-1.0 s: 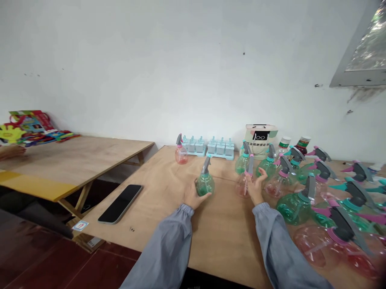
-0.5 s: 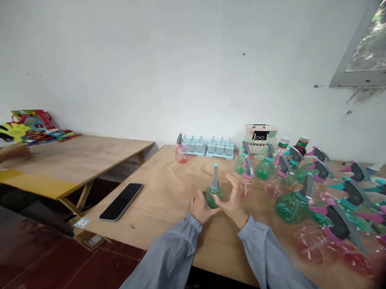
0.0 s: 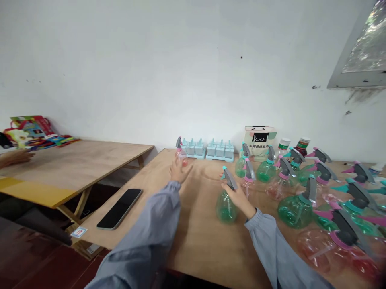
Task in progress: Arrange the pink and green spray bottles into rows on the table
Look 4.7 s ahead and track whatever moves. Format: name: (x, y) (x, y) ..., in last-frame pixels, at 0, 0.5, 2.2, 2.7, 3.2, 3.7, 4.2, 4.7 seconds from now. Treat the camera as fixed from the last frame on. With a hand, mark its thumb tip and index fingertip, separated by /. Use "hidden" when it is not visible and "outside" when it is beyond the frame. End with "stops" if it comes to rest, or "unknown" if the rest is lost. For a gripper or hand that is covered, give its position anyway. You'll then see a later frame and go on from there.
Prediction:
green spray bottle: (227, 202) (228, 202) (234, 208) (232, 213) (260, 226) (256, 221) stops
pink spray bottle: (181, 154) (180, 153) (207, 188) (207, 190) (209, 193) (216, 202) (223, 212) (224, 211)
left hand: (191, 167)/(185, 159) (188, 156)/(184, 150) (215, 199)/(213, 187) (215, 199)/(213, 187) (209, 187)/(200, 174) (217, 179)/(220, 177) (225, 180)/(225, 186) (222, 180)/(223, 184)
right hand: (221, 184)/(219, 175) (219, 185)/(217, 176) (234, 171)/(228, 180) (236, 175)/(227, 184) (252, 201)/(248, 195) (251, 205)/(263, 189) (252, 206)/(258, 193) (253, 204)/(256, 194)

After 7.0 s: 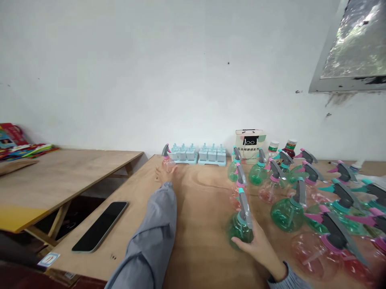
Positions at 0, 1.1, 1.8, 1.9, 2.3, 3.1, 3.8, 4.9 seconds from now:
green spray bottle: (241, 225) (221, 233) (218, 230) (220, 228) (220, 227) (158, 182) (160, 176) (160, 176)
pink spray bottle: (238, 192) (238, 192) (238, 192) (238, 192) (238, 192) (238, 192) (238, 192) (218, 201)
left hand: (176, 163)/(165, 161) (221, 203)/(225, 201) (219, 201)/(225, 198) (219, 200)/(226, 197) (216, 197)/(221, 195) (163, 165)/(160, 165) (165, 163)/(150, 156) (230, 190)/(227, 173)
right hand: (235, 235)/(238, 214) (261, 204)/(252, 204) (252, 204)/(249, 203) (251, 204)/(249, 203) (251, 204)/(248, 202) (250, 205)/(248, 203) (246, 204)/(246, 202) (234, 195)/(237, 188)

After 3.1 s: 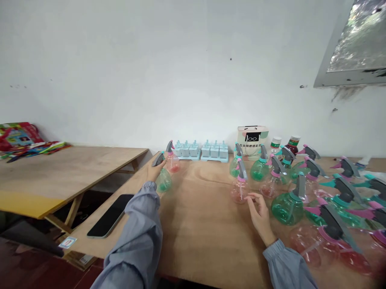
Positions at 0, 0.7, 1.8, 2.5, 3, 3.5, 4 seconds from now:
pink spray bottle: (240, 187) (240, 187) (219, 195) (212, 200) (221, 203) (219, 204) (219, 205)
green spray bottle: (235, 164) (235, 164) (235, 164) (238, 170) (248, 196) (252, 200) (251, 200)
left hand: (166, 160)/(164, 160) (168, 159)/(154, 151) (230, 184)/(228, 168) (213, 184)/(219, 179) (220, 184)/(224, 182) (221, 185)/(225, 181) (221, 185)/(221, 185)
right hand: (249, 198)/(248, 196) (245, 197)/(246, 196) (235, 189)/(238, 183) (231, 175)/(247, 171) (238, 202)/(258, 192) (241, 208)/(261, 197) (241, 208)/(261, 197)

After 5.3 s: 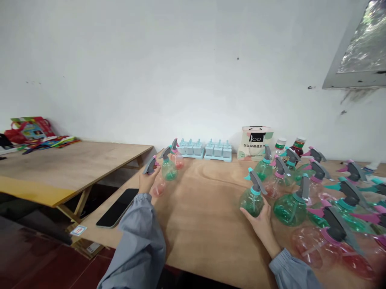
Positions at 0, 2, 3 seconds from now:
green spray bottle: (252, 200) (222, 212) (224, 213)
pink spray bottle: (317, 241) (263, 223) (248, 195)
left hand: (159, 167)/(157, 164) (220, 190)/(227, 181) (221, 188)/(224, 187)
right hand: (242, 207)/(260, 195) (260, 232)/(265, 216) (242, 200)/(253, 185)

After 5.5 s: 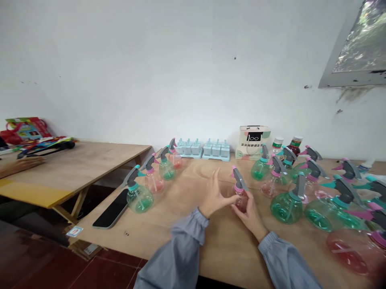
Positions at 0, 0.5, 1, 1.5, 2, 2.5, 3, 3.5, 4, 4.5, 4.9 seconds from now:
pink spray bottle: (239, 197) (221, 195) (218, 205) (222, 205) (221, 205) (220, 205) (203, 188) (192, 182) (189, 163) (188, 157) (190, 156)
green spray bottle: (288, 204) (288, 204) (258, 195) (249, 190) (249, 189) (248, 190) (249, 189) (248, 190) (248, 190) (247, 189) (236, 191)
left hand: (233, 195)/(221, 172) (221, 178)/(216, 165) (219, 185)/(226, 175) (222, 186)/(227, 181) unknown
right hand: (233, 204)/(243, 188) (296, 201)/(330, 200) (251, 193)/(266, 183) (242, 190)/(257, 180) (241, 193)/(257, 182) (241, 193)/(257, 182) (241, 193)/(256, 183) (241, 193)/(255, 183) (240, 194)/(255, 183) (240, 194)/(254, 184) (227, 204)/(240, 187)

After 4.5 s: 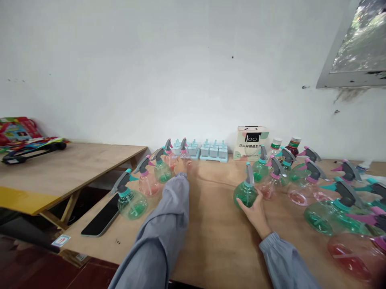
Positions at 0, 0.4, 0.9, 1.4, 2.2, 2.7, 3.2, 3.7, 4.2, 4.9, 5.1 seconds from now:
green spray bottle: (246, 192) (234, 195) (226, 211) (227, 216) (226, 214) (214, 200) (179, 172) stops
pink spray bottle: (271, 184) (271, 184) (271, 184) (273, 186) (269, 186) (268, 187) (258, 189) (251, 192) (230, 203) (219, 214) (219, 214)
green spray bottle: (260, 167) (260, 167) (260, 167) (260, 167) (260, 167) (260, 167) (260, 167) (260, 167) (260, 167) (258, 175) (255, 193)
left hand: (190, 157)/(183, 155) (237, 193)/(225, 170) (228, 195)/(230, 180) (232, 198)/(233, 190) (230, 196)/(230, 188) (221, 185)/(217, 174) (183, 160)/(176, 153) (188, 159)/(170, 153) (235, 191)/(224, 173) (222, 192)/(231, 185) (219, 190)/(227, 187)
right hand: (238, 198)/(253, 187) (225, 209)/(239, 190) (273, 191)/(287, 184) (261, 188)/(282, 183) (257, 190)/(278, 183) (256, 191)/(276, 184) (246, 197)/(268, 185) (240, 202)/(258, 187) (228, 210)/(242, 190) (250, 180)/(267, 176) (246, 200)/(263, 192)

